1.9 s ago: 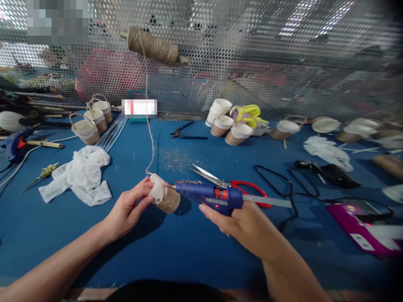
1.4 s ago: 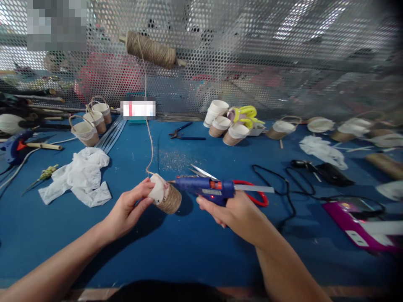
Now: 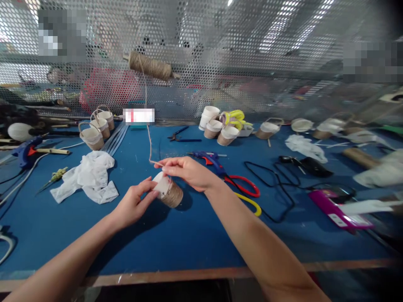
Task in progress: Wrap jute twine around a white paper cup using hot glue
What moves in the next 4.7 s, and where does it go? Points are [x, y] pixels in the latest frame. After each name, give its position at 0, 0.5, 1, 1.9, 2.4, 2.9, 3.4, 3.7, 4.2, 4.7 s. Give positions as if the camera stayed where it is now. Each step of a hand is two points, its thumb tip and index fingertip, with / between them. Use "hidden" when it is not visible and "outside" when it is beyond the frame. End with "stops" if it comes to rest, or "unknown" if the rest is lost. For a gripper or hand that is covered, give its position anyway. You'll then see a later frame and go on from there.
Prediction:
white paper cup partly wrapped in twine: [168, 190] [168, 193] [172, 197] [173, 197] [172, 197] [162, 184] [162, 182] [160, 183] [160, 183] [157, 181]
jute twine strand: [150, 149] [162, 148] [161, 149] [157, 152] [158, 152] [149, 148] stops
left hand: [157, 192]/[163, 194] [160, 189]/[161, 194] [160, 195]/[165, 199] [159, 198]/[163, 205] [159, 197]/[163, 202] [156, 182]/[158, 181] [158, 190]/[159, 188] [157, 190]/[159, 189] [158, 194]/[161, 187] [159, 192]/[160, 178]
right hand: [160, 169]/[163, 176] [178, 171]/[183, 179] [177, 169]/[182, 177] [172, 174]/[177, 183] [170, 176]/[176, 184] [165, 189]/[166, 179] [170, 176]/[165, 180] [167, 180]/[164, 179] [167, 183]/[164, 176] [163, 192]/[163, 171]

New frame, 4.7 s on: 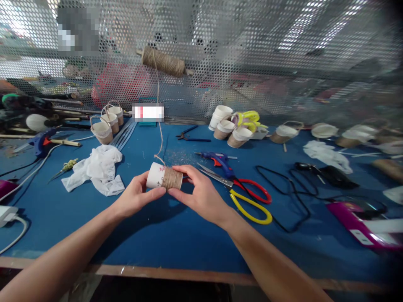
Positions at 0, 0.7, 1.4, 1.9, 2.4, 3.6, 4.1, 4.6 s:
white paper cup partly wrapped in twine: [164, 178] [166, 180] [161, 185] [164, 190] [168, 191] [172, 187] stops
blue hot glue gun: [220, 160] [220, 160] [220, 160] [220, 160] [226, 147] hidden [212, 201] [211, 202]
left hand: [166, 189]/[167, 175] [169, 194]/[169, 179] [154, 170]/[160, 179] [164, 180]/[166, 184] [170, 183]/[169, 192] [169, 186]/[174, 191] [170, 190]/[171, 193] [169, 187]/[170, 194]
right hand: [170, 190]/[171, 169] [171, 191]/[173, 172] [173, 195]/[166, 180] [211, 154]/[216, 149] [223, 161]/[223, 156] unknown

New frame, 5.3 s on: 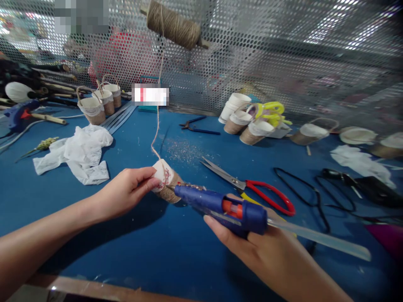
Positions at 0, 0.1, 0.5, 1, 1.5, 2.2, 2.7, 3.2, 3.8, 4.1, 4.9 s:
blue hot glue gun: [222, 208] [223, 207] [227, 202] [227, 203] [229, 199] [229, 202] [226, 205] [229, 193] [223, 207] [223, 207] hidden
right hand: [213, 215]/[211, 216] [212, 216]/[211, 216] [213, 215]/[212, 216] [214, 213]/[213, 217] [217, 211]/[214, 219] [217, 212]/[213, 217] [215, 214]/[213, 218] [218, 209]/[232, 238] [213, 216]/[214, 222] [212, 216]/[211, 217] unknown

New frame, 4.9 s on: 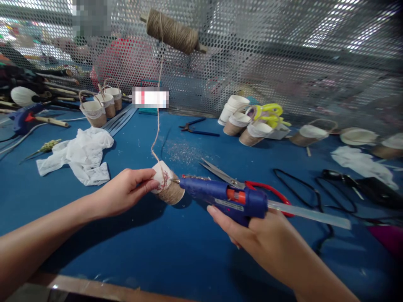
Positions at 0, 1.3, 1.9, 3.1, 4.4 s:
white paper cup partly wrapped in twine: [167, 183] [167, 182] [167, 183] [168, 184] [178, 201]
blue hot glue gun: hidden [219, 202] hidden [225, 155] [229, 160]
jute twine strand: [158, 132] [158, 132] [158, 132] [158, 132] [173, 132]
left hand: [159, 182]/[154, 194] [160, 180]/[160, 191] [158, 182]/[154, 193] [157, 182]/[158, 190] [164, 196]/[164, 205]

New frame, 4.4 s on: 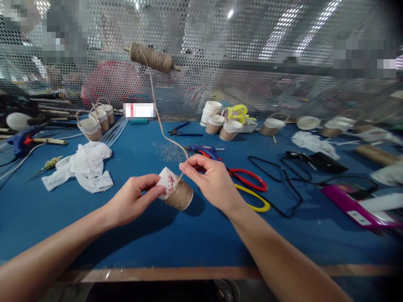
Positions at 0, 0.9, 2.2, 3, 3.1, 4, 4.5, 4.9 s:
white paper cup partly wrapped in twine: [175, 190] [173, 188] [177, 190] [177, 190] [177, 189] [167, 176] stops
jute twine strand: [164, 136] [162, 133] [161, 138] [161, 137] [161, 137] [150, 136] stops
left hand: [164, 186]/[165, 196] [164, 183]/[165, 193] [165, 189]/[170, 198] [164, 189]/[168, 198] [164, 189]/[167, 198] [154, 165]/[156, 169] unknown
right hand: [180, 164]/[184, 171] [182, 161]/[186, 170] [178, 167]/[182, 176] [177, 168]/[181, 177] [177, 169]/[181, 177] [170, 187]/[169, 168] [172, 180]/[171, 167] [173, 180]/[172, 166]

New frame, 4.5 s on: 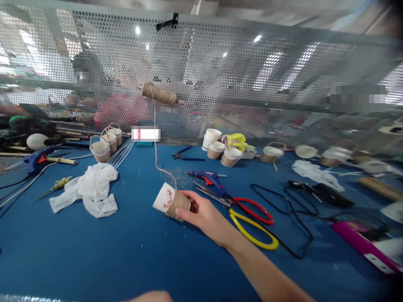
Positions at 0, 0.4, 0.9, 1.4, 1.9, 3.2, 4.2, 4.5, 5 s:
white paper cup partly wrapped in twine: [172, 202] [172, 202] [171, 207] [176, 225] [178, 227] [173, 212] [168, 209] stops
blue hot glue gun: [212, 180] [212, 180] [212, 180] [212, 180] [212, 180] [202, 176] [206, 202] [208, 207] [209, 212]
jute twine strand: [156, 164] [156, 164] [156, 164] [160, 174] [165, 172] [155, 169] stops
right hand: [175, 209]/[174, 194] [176, 209]/[175, 193] [172, 223]/[171, 192] [176, 212]/[172, 205] [176, 211]/[179, 212] [199, 178]/[198, 178] [198, 216]/[207, 224] [198, 219]/[215, 235] [208, 227]/[197, 231]

